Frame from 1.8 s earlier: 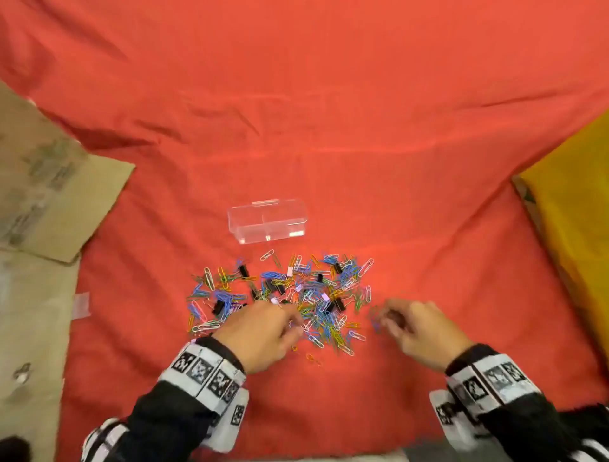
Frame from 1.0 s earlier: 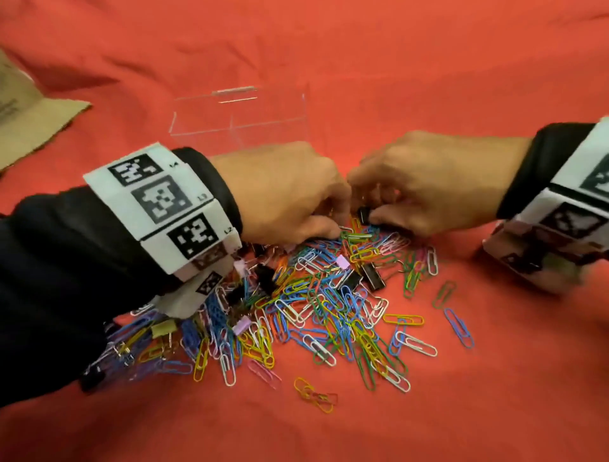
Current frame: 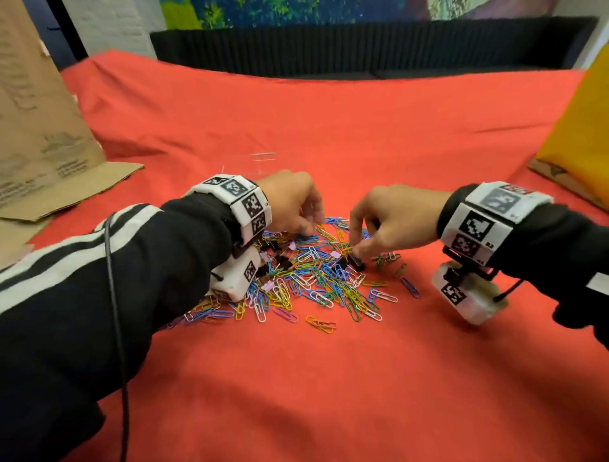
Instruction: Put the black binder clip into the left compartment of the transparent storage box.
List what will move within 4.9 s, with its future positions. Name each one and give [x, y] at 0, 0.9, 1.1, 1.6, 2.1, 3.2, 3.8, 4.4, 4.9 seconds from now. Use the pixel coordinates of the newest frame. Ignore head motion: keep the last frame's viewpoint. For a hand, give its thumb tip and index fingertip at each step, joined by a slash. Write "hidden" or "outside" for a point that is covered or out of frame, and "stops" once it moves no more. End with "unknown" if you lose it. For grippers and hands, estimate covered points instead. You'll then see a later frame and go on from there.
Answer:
black binder clip: [355, 261] [372, 264] [391, 222] [385, 255] [402, 231] hidden hidden hidden hidden
black binder clip: [343, 264] [343, 264] [343, 264] [343, 264] [343, 264] hidden [358, 274] [377, 210] [370, 315]
small black binder clip: hidden hidden hidden hidden hidden [282, 262] [282, 262] [254, 209] [247, 201]
lilac binder clip: [335, 255] [335, 256] [335, 256] [328, 218] hidden hidden hidden hidden hidden
left hand: [311, 231]/[319, 222] [338, 269]/[329, 257] [335, 255]/[330, 247] [327, 216]/[328, 216] [347, 240]/[341, 239] [293, 251]/[291, 252] [284, 267]/[291, 256] [278, 209]/[262, 215] [267, 191]/[258, 201]
right hand: [349, 254]/[356, 245] [373, 265]/[369, 258] [377, 242]/[380, 233] [379, 253]/[377, 245] [387, 229]/[380, 238] [327, 279]/[337, 259] [355, 288]/[344, 269] [355, 209]/[364, 215] [348, 258]/[368, 256]

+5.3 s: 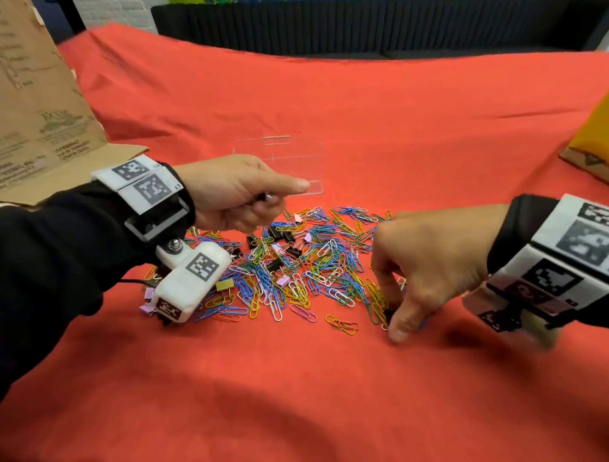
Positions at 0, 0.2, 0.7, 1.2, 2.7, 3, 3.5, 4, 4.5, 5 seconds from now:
black binder clip: [390, 314] [393, 309] [398, 297] [399, 262] hidden hidden hidden [365, 209] [357, 218] hidden
small black binder clip: [256, 191] [252, 191] hidden hidden hidden hidden [246, 196] [263, 200] [270, 202] [271, 202]
small black binder clip: hidden hidden hidden hidden hidden hidden [231, 207] [245, 216] stops
lilac binder clip: [307, 237] [307, 237] [307, 237] [307, 237] hidden [309, 235] [320, 230] [333, 224] [331, 274] [329, 272]
left hand: [308, 187]/[272, 200] [300, 172]/[270, 187] [298, 228]/[272, 209] [289, 241]/[268, 231] [293, 273]/[274, 268] [288, 222]/[265, 239] [264, 179]/[268, 191] [268, 177]/[287, 198] [271, 181]/[286, 200] [255, 141]/[286, 200]
right hand: [385, 345]/[395, 305] [379, 327]/[400, 306] [388, 299]/[403, 283] [391, 278]/[410, 265] [302, 237]/[309, 231] [304, 239]/[316, 232] [330, 227]/[340, 220] [345, 222]/[336, 232] [344, 224]/[336, 232] [327, 287]/[320, 271]

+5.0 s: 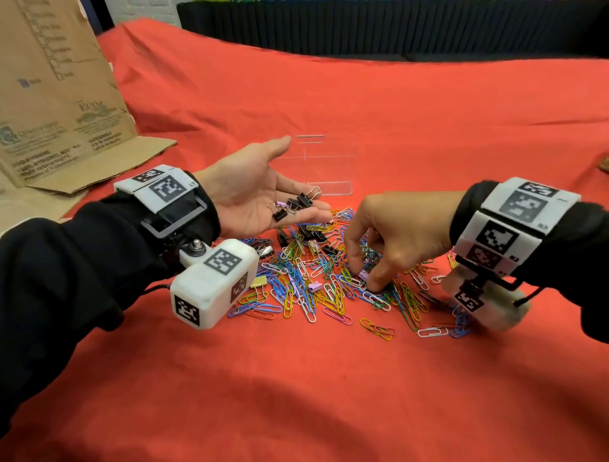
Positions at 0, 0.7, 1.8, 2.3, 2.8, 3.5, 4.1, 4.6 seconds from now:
black binder clip: hidden hidden [397, 225] [398, 228] [401, 229] hidden hidden [281, 148]
small black binder clip: [304, 201] hidden [297, 179] stops
small black binder clip: [280, 215] hidden hidden hidden [275, 187] stops
lilac binder clip: [282, 205] hidden hidden hidden [292, 119] [279, 183] stops
lilac binder clip: [364, 275] hidden hidden hidden [378, 259] hidden hidden [270, 179]
left hand: [294, 139]/[320, 199] [306, 100]/[293, 129] [289, 157]/[303, 146] [336, 104]/[316, 135] [307, 53]/[321, 118] [288, 71]/[284, 113] [239, 159]/[224, 167] [236, 176]/[227, 182]
right hand: [362, 290]/[354, 273] [361, 254]/[377, 250] [361, 261]/[378, 257] [363, 267]/[378, 260] [366, 268]/[379, 261] [359, 189]/[363, 187] [287, 141]/[271, 143] [289, 150]/[271, 152]

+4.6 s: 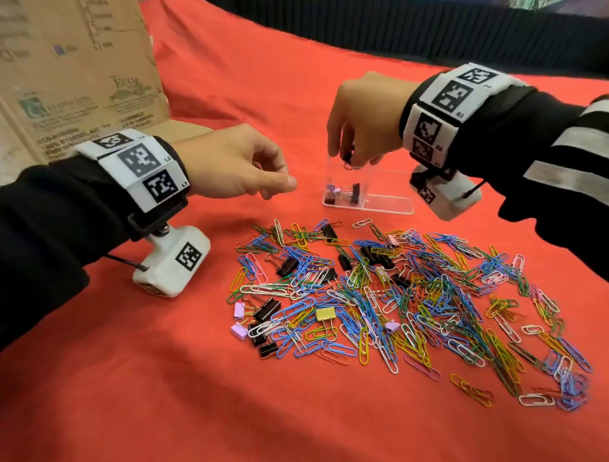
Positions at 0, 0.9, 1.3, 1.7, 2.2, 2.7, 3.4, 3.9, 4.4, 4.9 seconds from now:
black binder clip: [344, 262] [344, 262] [344, 262] [344, 262] [344, 262] [344, 255] [344, 243] [333, 238] stops
black binder clip: [370, 254] [370, 254] [394, 267] [398, 265] [431, 215] [442, 221] [459, 229] hidden hidden hidden
black binder clip: [385, 261] [385, 261] [385, 261] [385, 261] [385, 261] [385, 261] [385, 261] [385, 261] [401, 254] [422, 242]
pink binder clip: [393, 240] [393, 240] [393, 240] [393, 240] [393, 240] [412, 226] [446, 202] hidden hidden hidden
left hand: [300, 184]/[286, 189] [304, 252]/[311, 239] [327, 245]/[341, 234] [321, 241]/[328, 229] [340, 219]/[354, 224] [351, 270]/[332, 255] [339, 253]/[351, 240] [347, 224]/[342, 243] [337, 289]/[322, 269] [334, 281]/[338, 267]
right hand: [357, 158]/[335, 158] [379, 273]/[358, 249] [410, 260]/[414, 257] [400, 282]/[377, 270] [442, 217]/[420, 235] [384, 247]/[391, 240] [436, 198]/[445, 217] [385, 261]/[417, 263] [388, 253]/[410, 254] [417, 224]/[438, 229]

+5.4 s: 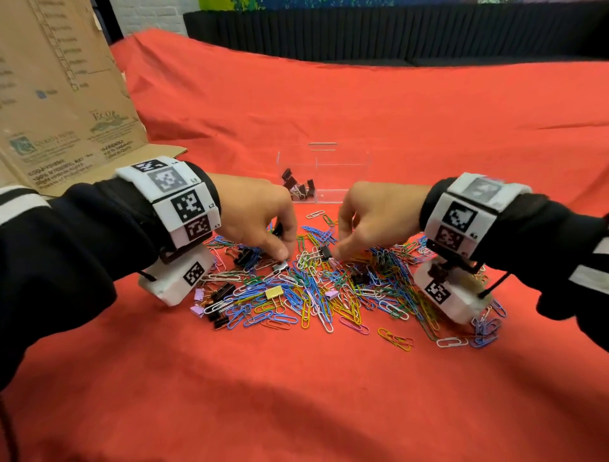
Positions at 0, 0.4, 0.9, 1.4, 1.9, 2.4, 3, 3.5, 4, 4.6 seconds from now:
black binder clip: [278, 230] [281, 237] [276, 241] [271, 238] [271, 247] [272, 210] hidden hidden hidden hidden
black binder clip: [325, 252] [325, 252] [325, 252] [325, 252] [329, 252] [385, 211] hidden hidden hidden hidden
black binder clip: [360, 278] [360, 278] [360, 278] [360, 278] [360, 278] [360, 278] [360, 278] [360, 278] [370, 285] [376, 268]
black binder clip: [281, 266] [281, 268] [278, 273] [275, 278] [273, 278] [289, 227] [265, 173] hidden hidden hidden
left hand: [288, 262]/[290, 255] [282, 275]/[292, 261] [274, 280]/[287, 259] [284, 265]/[283, 259] [271, 287]/[283, 267] [291, 224]/[277, 232] [283, 161]/[271, 169] [294, 175]/[271, 186] [296, 297]/[276, 285] [297, 304]/[290, 282]
right hand: [326, 258]/[355, 250] [330, 272]/[348, 264] [358, 198]/[366, 194] [327, 222]/[346, 224] [319, 251]/[332, 243] [369, 214]/[369, 210] [368, 233]/[358, 246] [349, 250]/[360, 245] [346, 274]/[352, 263] [347, 265]/[374, 241]

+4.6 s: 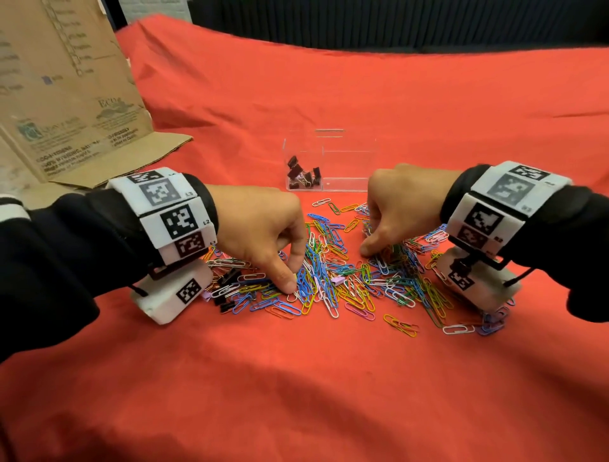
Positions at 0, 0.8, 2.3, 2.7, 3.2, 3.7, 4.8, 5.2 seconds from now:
black binder clip: [382, 252] [392, 225] hidden hidden hidden hidden [421, 229] [411, 205]
black binder clip: hidden hidden [246, 186] [260, 193] hidden hidden hidden hidden
left hand: [303, 290]/[296, 268] [299, 298]/[286, 268] [287, 194]/[287, 193] [291, 204]/[294, 208] [354, 286]/[327, 273] [341, 267]/[320, 261] [327, 244]/[304, 252] [313, 236]/[295, 243]
right hand: [353, 252]/[381, 229] [336, 216]/[373, 230] [328, 287]/[330, 269] [343, 254]/[359, 252] [346, 260]/[359, 252] [356, 260]/[357, 253] [383, 229]/[404, 233] [363, 196]/[394, 199]

